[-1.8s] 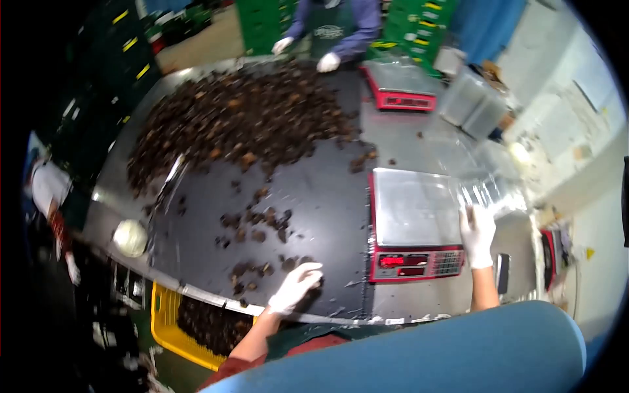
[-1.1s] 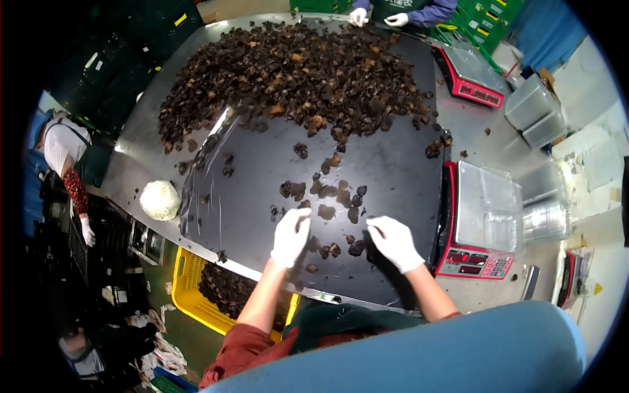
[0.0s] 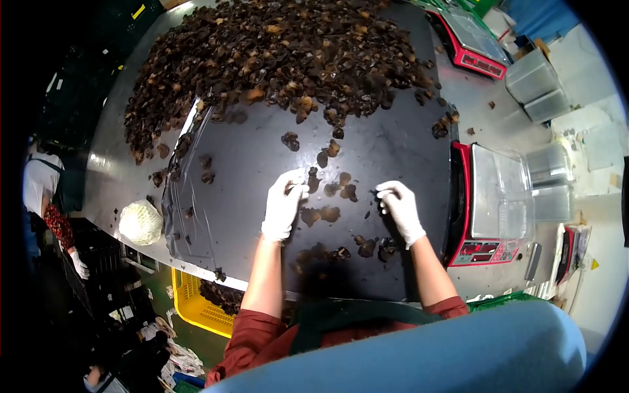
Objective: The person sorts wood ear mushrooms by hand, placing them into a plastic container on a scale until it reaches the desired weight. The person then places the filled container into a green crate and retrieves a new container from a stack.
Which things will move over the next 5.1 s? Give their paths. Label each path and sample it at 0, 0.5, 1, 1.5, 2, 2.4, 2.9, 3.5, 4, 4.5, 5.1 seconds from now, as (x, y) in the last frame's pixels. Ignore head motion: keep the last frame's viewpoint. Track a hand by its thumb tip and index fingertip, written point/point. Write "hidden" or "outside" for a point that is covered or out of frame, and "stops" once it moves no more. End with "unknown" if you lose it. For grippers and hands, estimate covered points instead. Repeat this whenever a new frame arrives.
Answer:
handful of wood ear mushrooms: (339, 190) (361, 202) (361, 233) (357, 220) (352, 231) (358, 249) (390, 264) (512, 228) stops
handful of wood ear mushrooms: hidden hidden hidden hidden hidden hidden hidden (360, 253) (360, 253) (359, 264) (388, 255)
left hand: (302, 186)/(302, 174) (311, 192)/(316, 185) (275, 212)/(278, 202) (305, 211)/(302, 205) (330, 226)/(341, 219) (345, 239)/(354, 231) (403, 289)/(401, 263) (288, 200)/(285, 184) (298, 235)/(292, 225) (336, 266)/(341, 252) (332, 245)/(334, 251)
right hand: (381, 194)/(378, 190) (364, 201)/(364, 208) (352, 242)/(342, 229) (353, 210)/(346, 208) (375, 218)/(359, 220) (372, 236)/(357, 229) (385, 251)/(383, 242) (519, 216)/(527, 207) (373, 262)/(371, 252) (377, 260)/(368, 252) (386, 262)/(382, 251)

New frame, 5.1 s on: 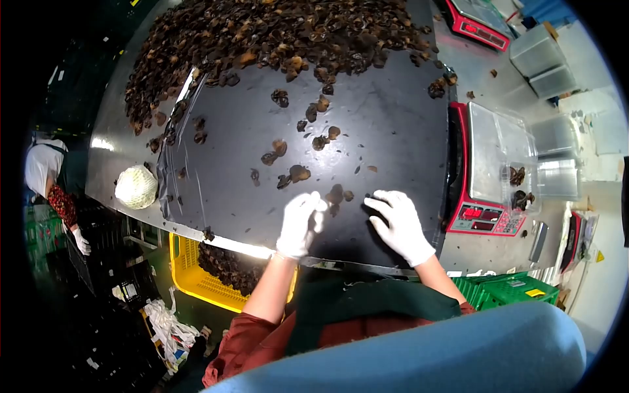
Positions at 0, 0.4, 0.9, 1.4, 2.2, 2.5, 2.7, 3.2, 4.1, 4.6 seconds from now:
handful of wood ear mushrooms: (376, 209) (373, 210) (356, 215) (377, 230) (523, 186) (523, 186) (523, 186) (523, 186) hidden hidden
wood ear mushroom scraps: hidden hidden hidden (317, 205) (317, 205) (317, 205) (291, 209) (262, 227) (215, 256) hidden
left hand: (315, 196)/(317, 203) (316, 185)/(314, 175) (340, 209)/(351, 207) (384, 251)/(369, 210) (318, 258)/(289, 225) (307, 210)/(273, 173) (280, 194)/(275, 176) (240, 136)/(239, 121) (207, 215)/(204, 213) (243, 129)/(240, 121)
right hand: (374, 218)/(369, 204) (381, 205)/(373, 194) (388, 203)/(375, 195) (381, 215)/(358, 217) (491, 201)/(508, 185) (373, 213)/(387, 176) (303, 227)/(303, 196) (342, 126)/(338, 116) (242, 263)/(224, 257) (260, 275)/(247, 274)

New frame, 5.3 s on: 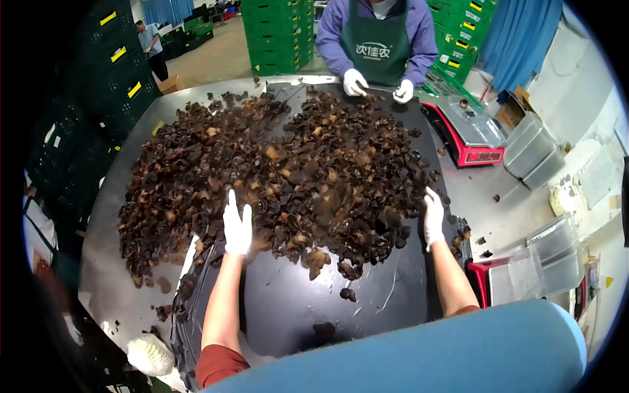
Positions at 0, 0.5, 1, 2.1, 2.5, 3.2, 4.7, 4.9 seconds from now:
heap of wood ear mushrooms: (339, 216) (346, 232) (380, 313) (365, 304) stops
left hand: (250, 207)/(232, 191) (323, 200)/(320, 186) (360, 296)/(359, 266) outside/(407, 380) outside outside outside outside
right hand: (427, 197)/(426, 189) (371, 189)/(364, 181) (410, 282)/(404, 266) (431, 379)/(441, 360) (444, 383)/(450, 370) (451, 364)/(454, 357) (430, 390)/(437, 382) (451, 347)/(452, 342)

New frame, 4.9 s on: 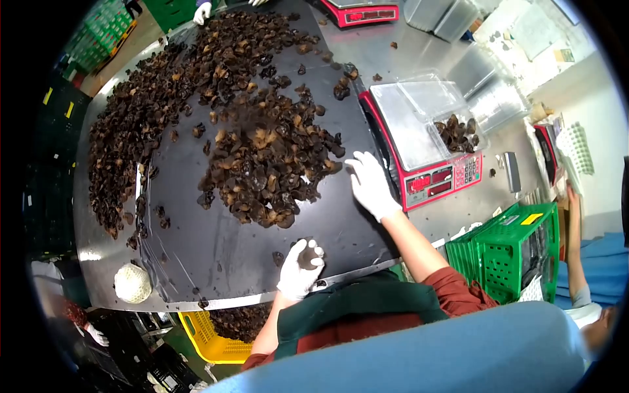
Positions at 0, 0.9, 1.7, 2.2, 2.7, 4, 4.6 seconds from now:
handful of wood ear mushrooms: (308, 257) (259, 260) (255, 237) (248, 244) (245, 275) (306, 253) (369, 212)
left hand: (301, 240)/(306, 242) (247, 246)/(247, 244) (258, 233)/(252, 223) (243, 237)/(245, 232) (234, 269)/(240, 261) (279, 232)/(273, 222) (312, 207)/(302, 182)
right hand: (354, 172)/(352, 165) (314, 221)/(306, 212) (300, 197)/(303, 198) (304, 206)/(306, 203) (300, 218)/(300, 212) (299, 262)/(301, 253) (369, 219)/(368, 201)

